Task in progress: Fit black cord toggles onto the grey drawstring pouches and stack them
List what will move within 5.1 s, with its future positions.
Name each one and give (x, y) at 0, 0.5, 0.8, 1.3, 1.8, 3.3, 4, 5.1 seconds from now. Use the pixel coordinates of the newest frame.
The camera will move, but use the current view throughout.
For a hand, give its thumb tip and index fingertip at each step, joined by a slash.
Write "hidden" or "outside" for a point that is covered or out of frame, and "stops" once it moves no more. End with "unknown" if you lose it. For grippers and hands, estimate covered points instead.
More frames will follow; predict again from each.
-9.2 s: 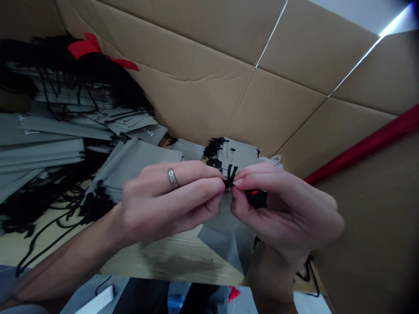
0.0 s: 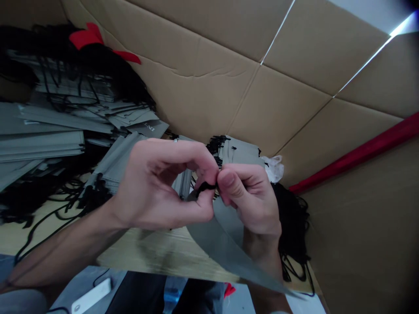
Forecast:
grey drawstring pouch with black cord: (219, 237) (199, 244) (177, 230) (174, 236) (153, 258) (152, 248) (141, 260) (169, 220)
left hand: (213, 191)/(216, 193) (223, 196)/(206, 211) (208, 178)/(187, 202) (209, 190)/(189, 214) (200, 194)/(193, 216) (204, 180)/(182, 204) (200, 196)/(191, 219) (205, 163)/(201, 180)
right hand: (215, 183)/(226, 210) (236, 168)/(234, 203) (229, 171)/(230, 192) (205, 212)/(216, 195) (223, 216)/(219, 178) (246, 166)/(228, 187) (207, 219)/(213, 196) (222, 169)/(234, 177)

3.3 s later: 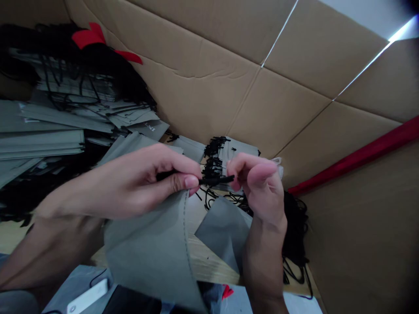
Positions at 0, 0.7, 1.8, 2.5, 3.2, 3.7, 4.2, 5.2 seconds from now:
grey drawstring pouch with black cord: (151, 249) (139, 261) (168, 221) (196, 220) (197, 224) (196, 216) stops
left hand: (204, 181)/(181, 204) (199, 197)/(189, 220) (204, 164)/(201, 181) (197, 176)/(199, 172) (214, 169)/(205, 180) (213, 166)/(206, 181) (212, 165)/(210, 180) (210, 183)/(207, 192)
right hand: (245, 168)/(228, 189) (206, 220)/(212, 197) (222, 170)/(234, 178) (225, 190)/(228, 200) (216, 205)/(222, 207) (214, 193)/(216, 196) (222, 166)/(219, 165) (220, 182)/(215, 185)

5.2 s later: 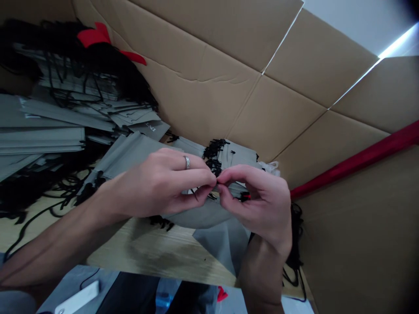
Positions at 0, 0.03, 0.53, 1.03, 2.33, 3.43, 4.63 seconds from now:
grey drawstring pouch with black cord: (200, 215) (200, 216) (206, 225) (203, 219) (205, 212) (183, 219) (164, 235)
left hand: (212, 184)/(209, 193) (212, 185)/(207, 195) (210, 191)/(207, 200) (209, 190)/(204, 202) (219, 190)/(211, 199) (201, 182)/(201, 203) (202, 181)/(184, 204)
right hand: (221, 184)/(217, 187) (221, 185)/(217, 188) (216, 194)/(217, 194) (222, 188)/(218, 189) (232, 184)/(242, 176) (223, 199)/(227, 182) (258, 195)/(231, 192)

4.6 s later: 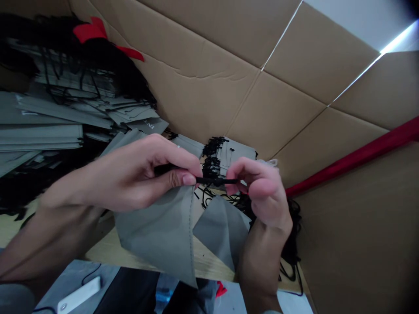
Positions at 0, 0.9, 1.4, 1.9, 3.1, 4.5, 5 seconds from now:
grey drawstring pouch with black cord: (160, 229) (165, 226) (180, 238) (191, 215) (203, 202) (202, 222) (209, 209)
left hand: (198, 176)/(181, 198) (205, 176)/(194, 193) (217, 197)/(203, 214) unknown
right hand: (253, 189)/(228, 188) (258, 145)/(247, 188) (209, 175)/(201, 168) (208, 186)/(222, 176) (224, 176)/(222, 175) (223, 180)/(220, 179) (226, 183)/(219, 190)

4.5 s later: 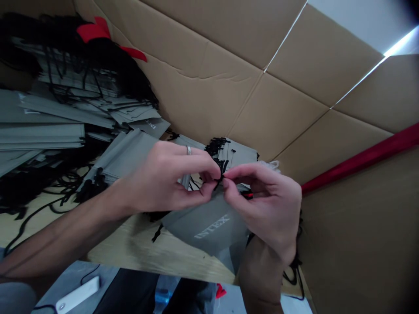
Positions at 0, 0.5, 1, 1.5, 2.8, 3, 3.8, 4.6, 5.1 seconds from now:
grey drawstring pouch with black cord: (204, 225) (212, 212) (211, 221) (205, 220) (161, 256) (164, 237) (166, 221) (175, 259) (190, 239)
left hand: (214, 180)/(214, 183) (213, 183)/(211, 191) (215, 181)/(219, 185) (213, 183)/(214, 188) (217, 193)/(191, 210) (209, 192)/(184, 208) (201, 186)/(195, 196) (220, 201)/(207, 224) (215, 187)/(213, 202)
right hand: (226, 182)/(223, 181) (229, 185)/(222, 192) (230, 182)/(226, 184) (227, 189)/(227, 195) (219, 200)/(227, 186) (219, 196)/(226, 192) (222, 190)/(227, 181) (228, 255)/(233, 209) (226, 190)/(236, 181)

